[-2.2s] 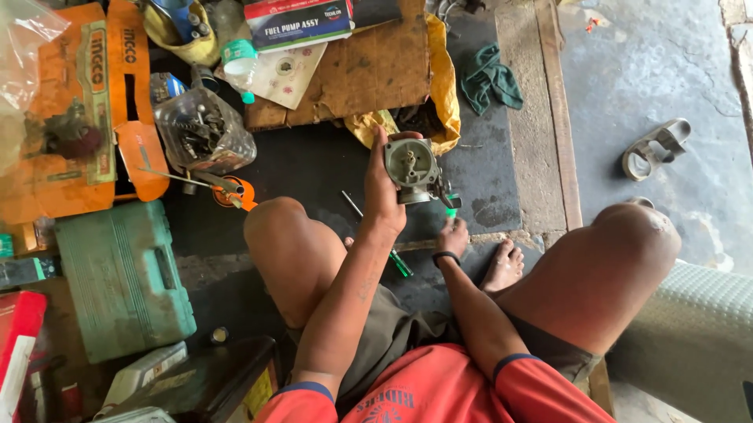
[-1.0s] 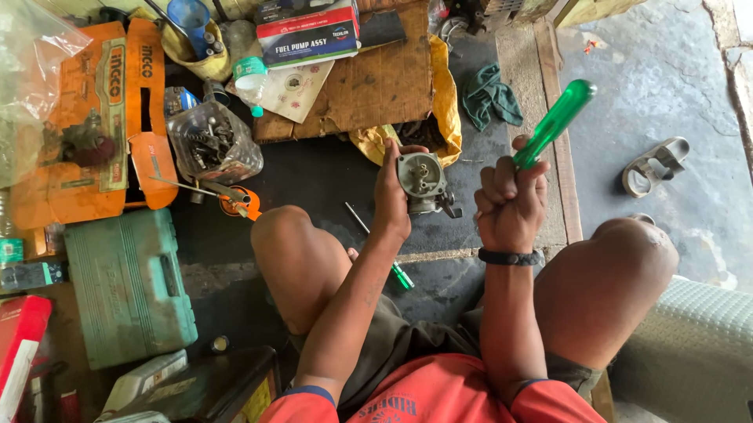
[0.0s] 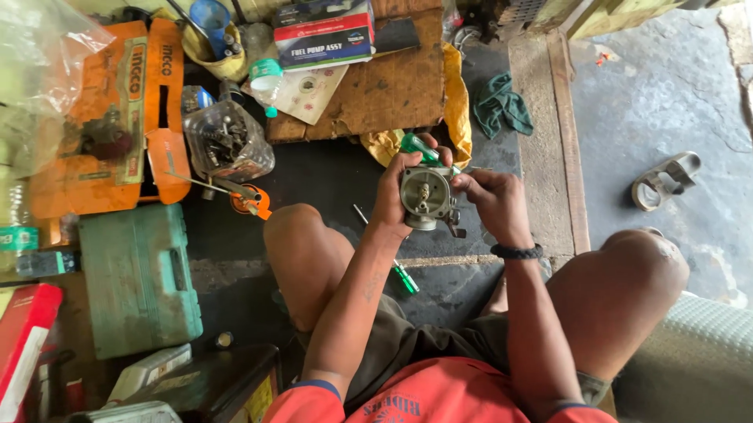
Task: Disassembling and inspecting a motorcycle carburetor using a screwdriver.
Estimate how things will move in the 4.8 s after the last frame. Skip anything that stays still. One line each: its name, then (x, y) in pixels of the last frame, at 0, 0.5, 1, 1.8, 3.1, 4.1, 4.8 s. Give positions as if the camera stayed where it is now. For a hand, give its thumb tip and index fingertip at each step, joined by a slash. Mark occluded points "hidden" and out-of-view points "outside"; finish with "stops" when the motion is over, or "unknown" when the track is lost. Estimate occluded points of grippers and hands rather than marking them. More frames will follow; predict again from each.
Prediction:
grey metal carburetor: (427, 196) (408, 188) (411, 188) (410, 189) (429, 197) (438, 196) (434, 194)
green-handled screwdriver: (442, 166) (451, 168) (470, 166) (466, 168) (457, 173) (540, 135) (507, 169)
left hand: (414, 155)/(431, 143) (388, 150)/(409, 142) (392, 152)/(413, 145) (390, 154)/(413, 147) (410, 160)/(420, 151) (425, 163)/(448, 156) (415, 162)/(435, 156)
right hand: (455, 179)/(458, 182) (549, 159)/(547, 154) (556, 165)/(555, 159) (518, 180)/(526, 179) (490, 178)/(500, 183) (554, 121)/(562, 91) (505, 164)/(561, 116)

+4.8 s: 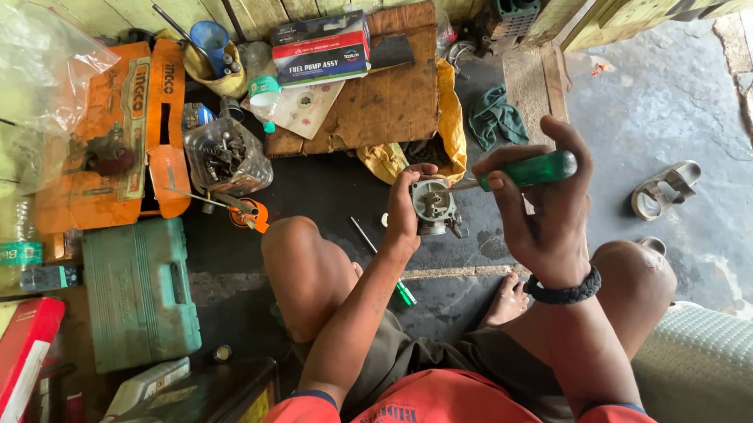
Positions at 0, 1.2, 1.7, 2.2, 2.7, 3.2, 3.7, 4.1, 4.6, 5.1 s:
grey metal carburetor: (433, 204) (434, 207) (444, 217) (443, 218) (442, 218) (445, 222) (441, 214) stops
green-handled screwdriver: (500, 179) (491, 185) (496, 197) (508, 197) (515, 200) (518, 208) (556, 172) (542, 199) (534, 199) (532, 199)
left hand: (414, 174)/(434, 168) (416, 176)/(438, 173) (430, 183)/(455, 188) (428, 185)/(455, 189) (429, 186)/(455, 189) (431, 188)/(457, 193) (425, 182)/(453, 187) (417, 180)/(445, 181) stops
right hand: (499, 174)/(550, 128) (470, 185)/(520, 153) (540, 172)/(512, 174) (573, 169)/(533, 181) (572, 173)/(532, 189) (574, 183)/(539, 196) (665, 159)/(603, 144) (613, 216)/(603, 168) (611, 211)/(586, 176) (610, 216)/(575, 182)

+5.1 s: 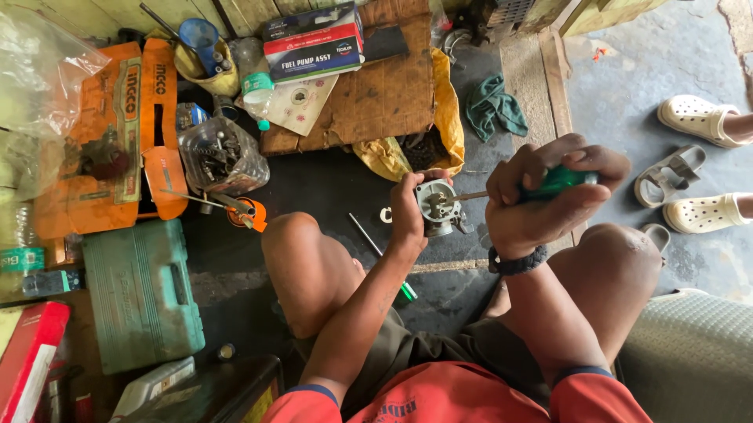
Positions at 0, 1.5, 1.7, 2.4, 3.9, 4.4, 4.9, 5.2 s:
green-handled screwdriver: (526, 188) (526, 183) (525, 187) (526, 175) (503, 165) (497, 170) stops
left hand: (417, 175)/(445, 175) (414, 179)/(439, 178) (415, 180)/(439, 178) (416, 180)/(439, 178) (408, 173)/(432, 172) stops
right hand: (605, 202)/(569, 169) (607, 159)/(565, 161) (603, 160)/(562, 168) (601, 144)/(559, 157) (560, 158)/(575, 135) (545, 159)/(560, 140) (535, 165)/(559, 137) (534, 176)/(560, 148)

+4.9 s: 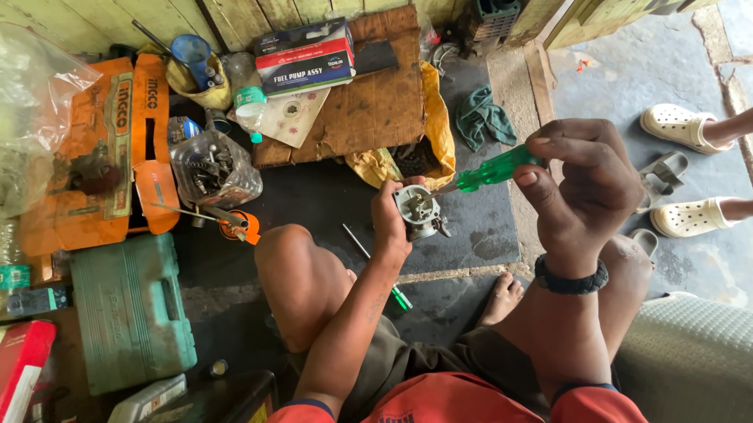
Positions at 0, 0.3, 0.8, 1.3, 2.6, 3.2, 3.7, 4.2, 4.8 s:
right hand: (515, 171)/(536, 145) (515, 182)/(538, 154) (506, 183)/(531, 158) (509, 180)/(527, 152) (513, 169)/(527, 147) (505, 179)/(527, 159) (506, 177)/(529, 155) (501, 176)/(526, 153) (499, 171)/(519, 151)

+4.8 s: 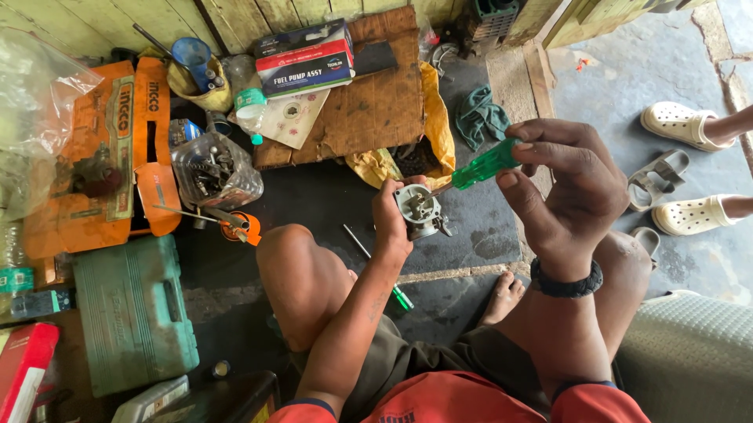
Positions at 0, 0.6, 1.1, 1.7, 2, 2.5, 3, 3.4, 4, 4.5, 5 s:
right hand: (501, 170)/(521, 150) (502, 178)/(527, 156) (497, 185)/(528, 155) (504, 171)/(530, 151) (500, 177)/(529, 158) (505, 169)/(527, 148) (503, 169)/(522, 149) (498, 179)/(526, 157) (504, 167)/(521, 152) (500, 171)/(523, 150) (490, 174)/(519, 164)

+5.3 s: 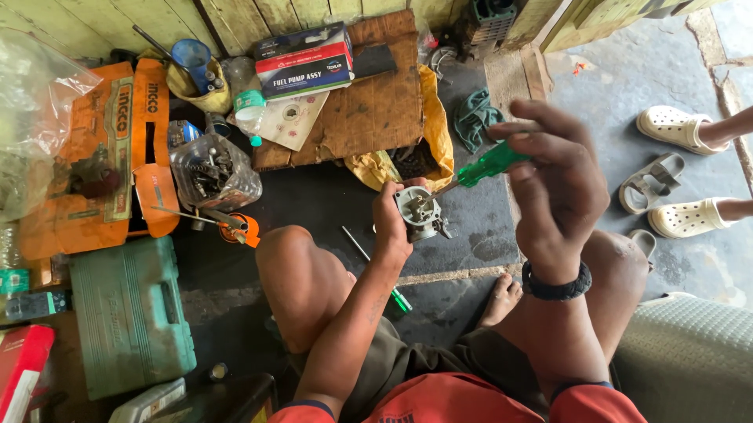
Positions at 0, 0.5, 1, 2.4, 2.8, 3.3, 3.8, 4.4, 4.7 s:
green-handled screwdriver: (476, 172) (472, 175) (472, 173) (472, 177) (475, 177) (490, 163) (470, 169) (461, 175) (470, 177)
right hand: (520, 162)/(520, 142) (498, 170)/(512, 163) (489, 173)/(519, 149) (488, 182)/(511, 137) (506, 174)/(513, 139) (498, 166)/(542, 120) (474, 172)/(498, 121) (466, 199)/(487, 142) (485, 180)/(502, 153)

